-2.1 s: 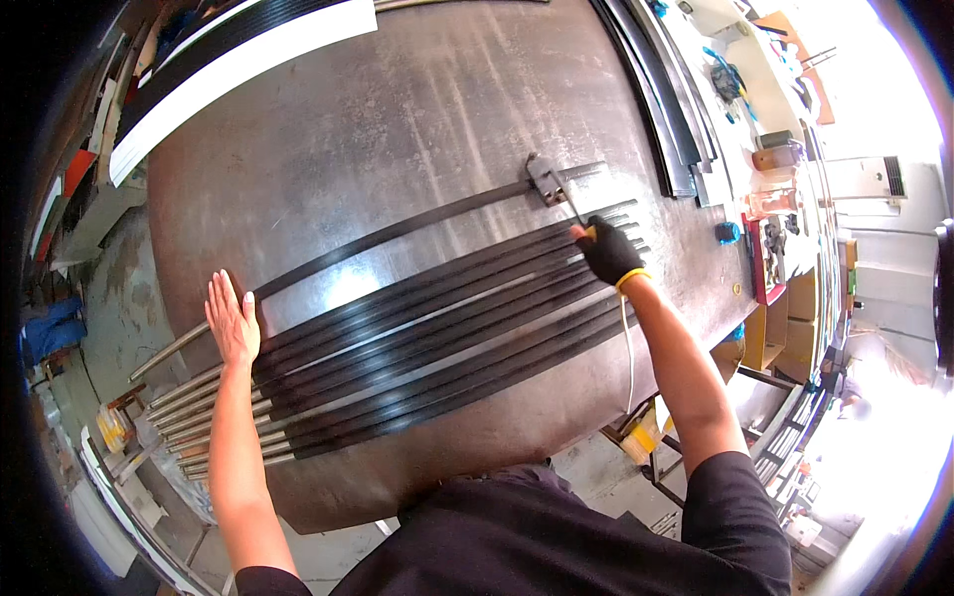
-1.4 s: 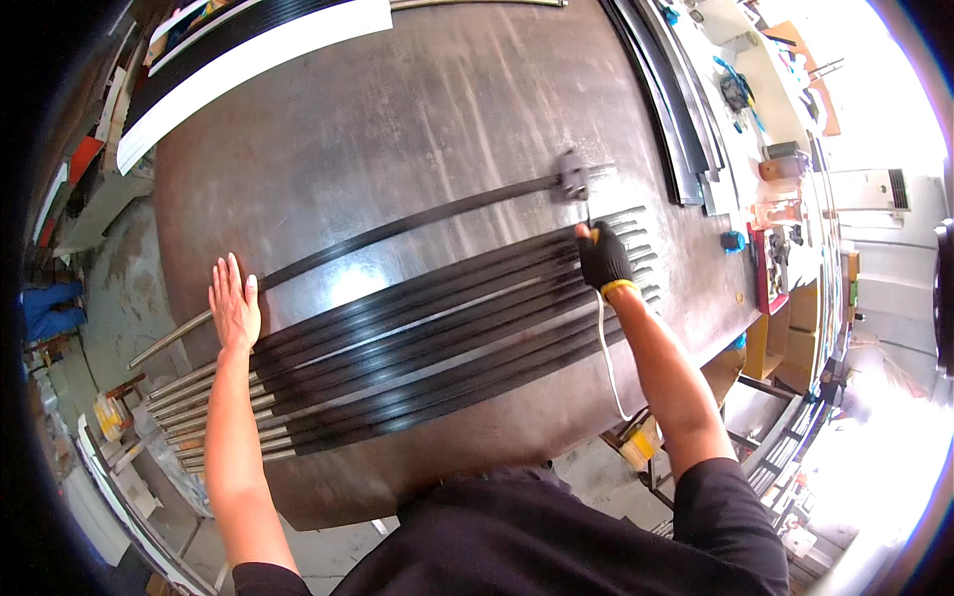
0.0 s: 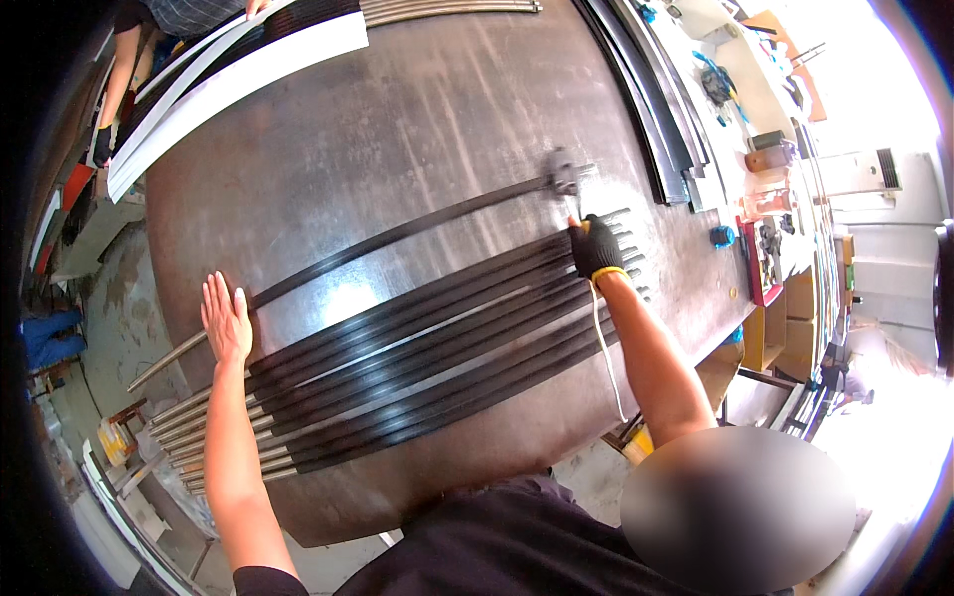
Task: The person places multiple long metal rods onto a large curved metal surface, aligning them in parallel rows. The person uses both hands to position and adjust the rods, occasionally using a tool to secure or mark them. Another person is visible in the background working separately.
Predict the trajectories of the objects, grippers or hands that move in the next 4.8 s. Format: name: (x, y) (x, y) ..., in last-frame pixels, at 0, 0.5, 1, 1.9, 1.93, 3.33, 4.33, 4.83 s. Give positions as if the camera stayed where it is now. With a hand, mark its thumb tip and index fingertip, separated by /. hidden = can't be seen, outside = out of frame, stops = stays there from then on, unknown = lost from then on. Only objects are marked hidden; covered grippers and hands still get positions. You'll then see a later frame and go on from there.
yellow-handled sealing iron: (575, 209) (578, 211) (673, 276) hidden hidden (676, 327) stops
metal rod with black sleeve: (385, 238) (385, 243) (391, 252) (359, 240) (350, 239) (359, 268) stops
metal rod with black sleeve: (432, 422) (432, 422) (432, 422) (432, 422) (432, 422) (380, 410) (388, 369) (403, 368)
bunch of black-sleeved metal rods: (417, 356) (417, 356) (417, 356) (417, 356) (417, 356) (364, 347) (388, 331) (388, 331)
left hand: (237, 291)/(216, 272) (241, 302)/(218, 282) (253, 314)/(228, 291) (214, 250)/(185, 233) (212, 243)/(182, 228) (259, 412)/(223, 412) (203, 458)/(203, 450) (189, 466)/(197, 453)
right hand: (568, 218)/(582, 230) (575, 223)/(587, 232) (667, 271)/(659, 286) (516, 130)/(518, 97) (513, 127)/(513, 94) (464, 342)/(467, 300) (469, 375)/(491, 349) (484, 370)/(500, 345)

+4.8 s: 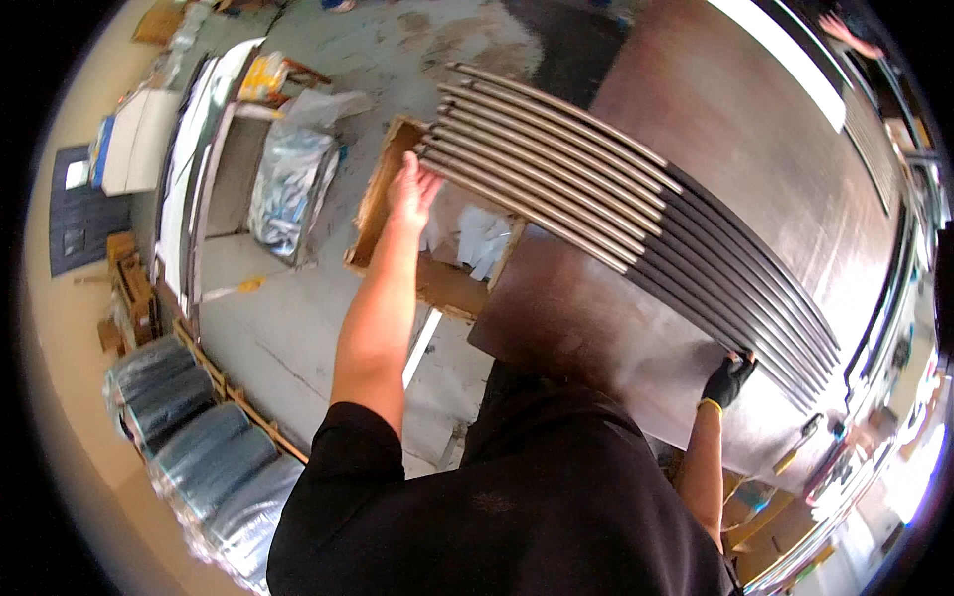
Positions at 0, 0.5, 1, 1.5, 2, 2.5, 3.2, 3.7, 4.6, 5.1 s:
blue tape measure: (836, 429) (836, 429) (836, 429) (834, 432) (838, 395) (714, 165) (669, 134) stops
metal rod with black sleeve: (715, 201) (715, 201) (715, 201) (715, 201) (715, 201) (715, 201) (681, 202) (696, 203) stops
metal rod with black sleeve: (708, 212) (708, 212) (708, 212) (708, 212) (708, 212) (708, 212) (708, 212) (708, 212) (708, 212) (679, 217)
metal rod with black sleeve: (656, 294) (665, 307) (631, 311) (631, 311) (631, 311) (631, 311) (631, 311) (631, 311) (627, 326) (636, 324)
bunch of black-sleeved metal rods: (683, 253) (683, 253) (683, 253) (683, 253) (683, 253) (683, 253) (683, 253) (652, 271) (647, 293) (671, 246)
left hand: (411, 153)/(425, 154) (397, 155)/(397, 154) (459, 274)/(427, 266) (554, 308)/(499, 302) (495, 276)/(451, 271) (437, 189)/(403, 187) (450, 78)/(423, 77) (471, 118)/(444, 88) (451, 175)/(429, 141) (543, 131)/(525, 88)
right hand: (730, 354)/(748, 350) (742, 409)/(759, 412) (815, 438)/(815, 450) (822, 419)/(818, 423) (828, 389)/(835, 386) (701, 168)/(719, 157) (709, 174)/(733, 157) (737, 265)/(765, 250) (699, 326)/(730, 307) (725, 237)/(754, 219)

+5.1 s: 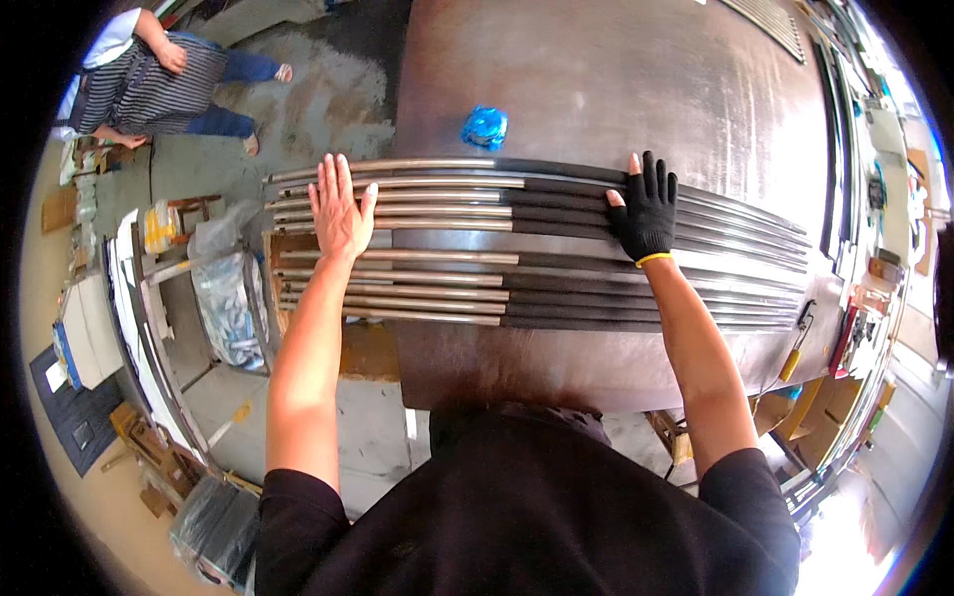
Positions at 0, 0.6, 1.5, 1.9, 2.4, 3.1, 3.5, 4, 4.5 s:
blue tape measure: (484, 128) (484, 128) (484, 128) (484, 128) (487, 157) (478, 153) stops
metal rod with black sleeve: (559, 170) (530, 166) (575, 194) (559, 196) (533, 187) (560, 186) stops
metal rod with black sleeve: (559, 188) (558, 212) stops
bunch of black-sleeved metal rods: (556, 228) (554, 270) stops
left hand: (374, 188)/(338, 158) (298, 168)/(263, 168) (287, 187)/(290, 188) (296, 187)/(293, 184) (300, 180)/(298, 178) (293, 181)/(302, 180) (291, 172)/(300, 183) (294, 178)/(300, 177) (293, 184)/(299, 178)
right hand: (610, 192)/(636, 157) (539, 164)/(554, 116) (605, 204)/(610, 189) (535, 157)/(536, 116) (501, 174)/(492, 133) (620, 203)/(622, 178) (627, 196)/(623, 175) (666, 207)/(662, 189) (668, 210)/(667, 193)

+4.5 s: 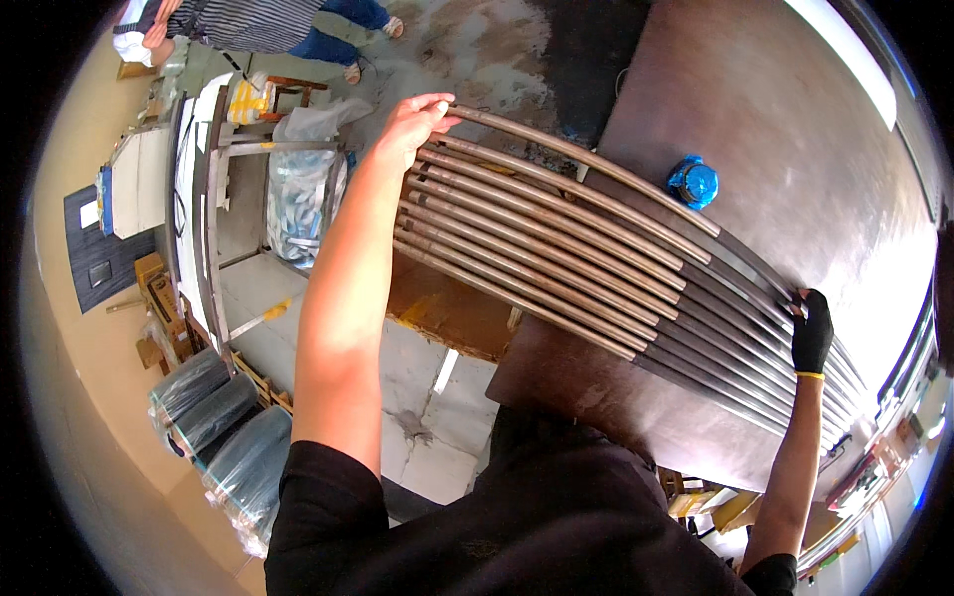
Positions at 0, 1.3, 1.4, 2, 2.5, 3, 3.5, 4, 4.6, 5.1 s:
left hand: (447, 104)/(453, 100) (430, 99)/(436, 94) (426, 99)/(428, 92) (435, 126)/(433, 138) (435, 131)/(440, 131) (433, 116)/(431, 140) (420, 123)/(426, 132) (422, 122)/(430, 121) (431, 124)/(438, 123) (429, 120)/(430, 112)
right hand: (797, 307)/(804, 292) (793, 300)/(801, 286) (796, 302)/(807, 285) (811, 344)/(816, 355) (814, 348)/(816, 354) (818, 344)/(827, 346) (817, 334)/(814, 351) (808, 339)/(815, 336) (814, 352)/(821, 337) (817, 342)/(824, 331)

